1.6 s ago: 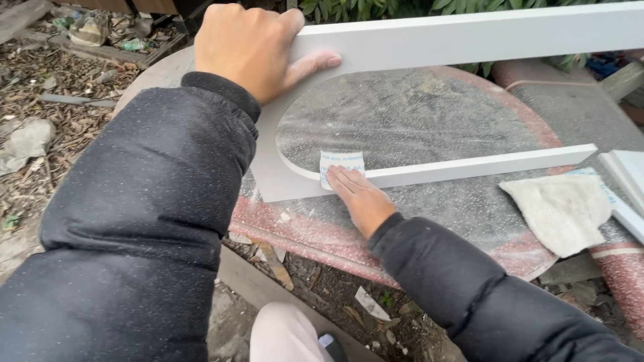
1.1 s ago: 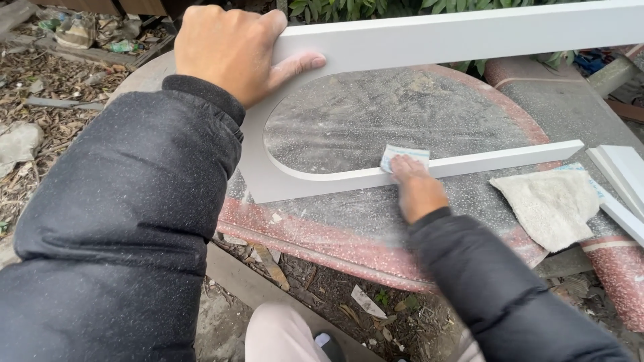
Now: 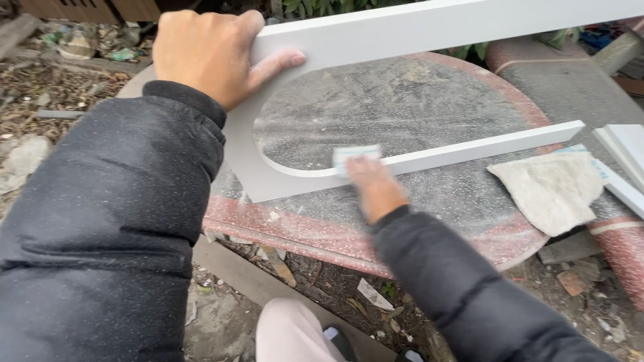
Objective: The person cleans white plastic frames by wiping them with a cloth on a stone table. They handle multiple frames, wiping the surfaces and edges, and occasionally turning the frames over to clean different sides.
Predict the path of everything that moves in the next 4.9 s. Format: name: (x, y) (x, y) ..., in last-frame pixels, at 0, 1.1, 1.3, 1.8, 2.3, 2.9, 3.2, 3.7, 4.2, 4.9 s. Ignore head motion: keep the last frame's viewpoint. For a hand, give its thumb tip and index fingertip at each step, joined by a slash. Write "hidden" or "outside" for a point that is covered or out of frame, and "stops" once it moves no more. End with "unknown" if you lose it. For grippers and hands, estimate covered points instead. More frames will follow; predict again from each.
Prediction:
small sandpaper sheet: (357, 159) (397, 155) (353, 161) (374, 157) (422, 152) (473, 137) (542, 130) (525, 134) (581, 127) (485, 138)
left hand: (305, 58)/(235, 55) (301, 65)/(231, 62) (301, 65)/(233, 61) (302, 65)/(231, 62) (297, 64)/(226, 61) (298, 69)/(225, 66) (290, 70)/(222, 69) (275, 76)/(217, 65) unknown
right hand: (374, 188)/(349, 166) (396, 182)/(385, 160) (368, 191)/(346, 166) (388, 186)/(365, 163) (405, 167)/(402, 156) (455, 156)/(446, 144) (516, 150)/(504, 137) (520, 164)/(519, 148) (548, 134)/(545, 135) (468, 152)/(467, 153)

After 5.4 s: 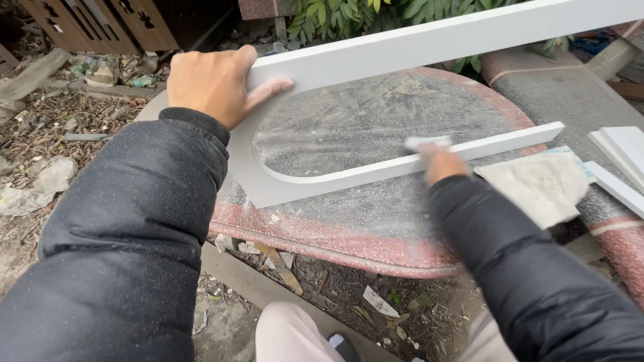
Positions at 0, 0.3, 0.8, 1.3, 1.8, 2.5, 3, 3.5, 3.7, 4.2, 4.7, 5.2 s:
white U-shaped plastic frame: (337, 63) (338, 70) (256, 63) (196, 148) (206, 171) (303, 183) (241, 116) (385, 164) (417, 168) (376, 154) (348, 130) (385, 97)
small sandpaper sheet: (428, 145) (516, 144) (515, 245) (504, 254) (482, 269) (503, 271) (519, 276) (561, 244) (574, 178) (410, 117) (391, 91) (308, 97)
left hand: (294, 91)/(236, 86) (287, 94)/(227, 96) (207, 89)/(145, 121) (156, 195)/(135, 229) (186, 222)/(154, 210) (237, 276)/(243, 234) (210, 180)/(189, 158) (326, 223)/(316, 204) (349, 220)/(343, 197) (321, 194)/(318, 176) (312, 163)/(298, 161) (310, 147)/(299, 162)
right hand: (416, 150)/(415, 155) (528, 156)/(524, 175) (530, 259)/(526, 248) (522, 266)/(523, 252) (509, 278)/(513, 265) (533, 277)/(538, 267) (552, 283)/(556, 273) (608, 246)/(583, 241) (633, 190)/(622, 165) (426, 142)/(411, 112) (375, 135)/(365, 110) (301, 116)/(285, 86)

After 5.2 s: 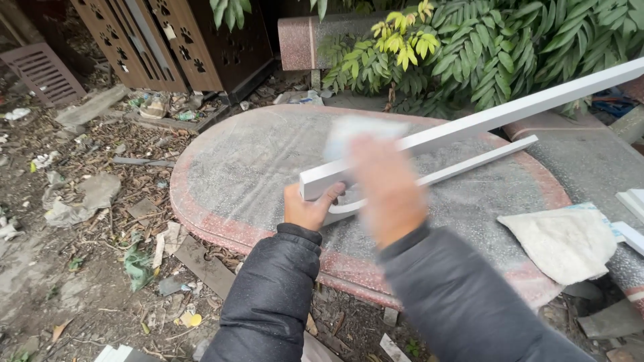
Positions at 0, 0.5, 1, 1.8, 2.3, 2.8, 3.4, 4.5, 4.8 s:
white U-shaped plastic frame: (423, 142) (406, 150) (366, 152) (404, 136) (375, 147) (371, 137) (369, 136) (367, 131) (318, 142)
small sandpaper sheet: (362, 138) (321, 159) (383, 119) (311, 156) (409, 99) (420, 98) (487, 73) (507, 60) (455, 87)
left hand: (352, 179)/(340, 192) (332, 181)/(323, 178) (346, 177)/(333, 186) (331, 170)/(320, 167) (338, 172)/(327, 184) (334, 164)/(318, 177) (328, 165)/(310, 174) (310, 163)/(299, 166) (251, 157)/(246, 174)
right hand: (354, 152)/(344, 128) (334, 183)/(316, 162) (392, 149)/(371, 132) (328, 175)/(309, 158) (401, 119)/(399, 93) (415, 110)/(409, 88) (494, 94)/(479, 70) (528, 73)/(506, 60) (464, 108)/(454, 89)

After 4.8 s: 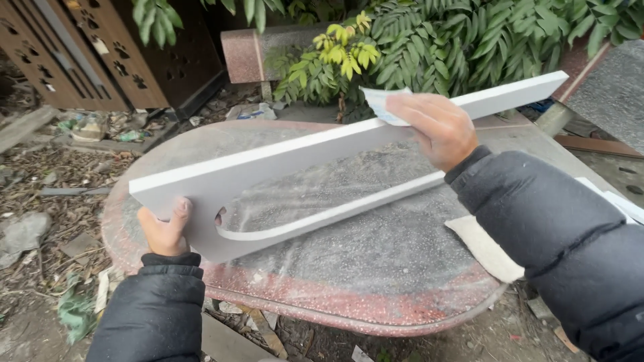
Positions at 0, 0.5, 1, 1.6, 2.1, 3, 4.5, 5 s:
white U-shaped plastic frame: (262, 166) (294, 148) (338, 150) (338, 139) (327, 133) (306, 135) (256, 154) (266, 160)
small sandpaper sheet: (388, 105) (361, 104) (402, 116) (528, 67) (522, 58) (393, 90) (263, 121) (506, 64)
left hand: (187, 190)/(184, 208) (304, 159)/(264, 125) (320, 160)/(277, 166) (313, 151)/(269, 157) (311, 150)/(268, 155) (315, 144)/(271, 146) (219, 204)/(210, 222) (209, 219)/(200, 213)
right hand: (399, 125)/(389, 106) (359, 128)/(351, 112) (405, 116)/(390, 98) (514, 78)/(511, 69) (488, 91)/(490, 69) (401, 109)/(389, 87) (283, 134)/(276, 120) (505, 86)/(518, 93)

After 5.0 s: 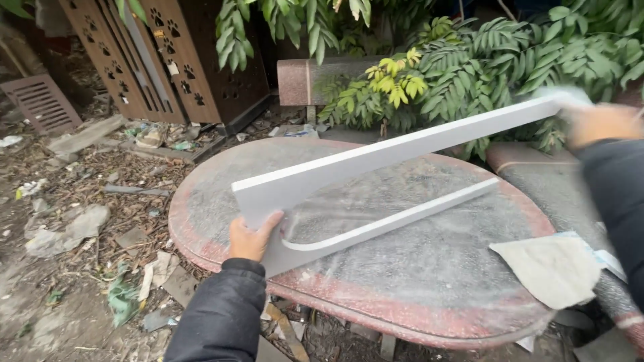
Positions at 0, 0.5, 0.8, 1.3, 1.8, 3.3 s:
white U-shaped plastic frame: (332, 171) (322, 160) (327, 154) (423, 203) (435, 199) (487, 174)
small sandpaper sheet: (563, 101) outside (594, 324) (579, 341) (551, 284) (446, 199)
left hand: (280, 216)/(269, 212) (282, 212)/(290, 212) (278, 200)/(305, 215) (267, 245)/(300, 245) (341, 219)/(336, 209) (419, 215)/(399, 192)
right hand: (562, 121)/(575, 128) outside (620, 340)/(605, 329) (607, 360)/(595, 349) (571, 307)/(556, 285) (451, 230)/(439, 215)

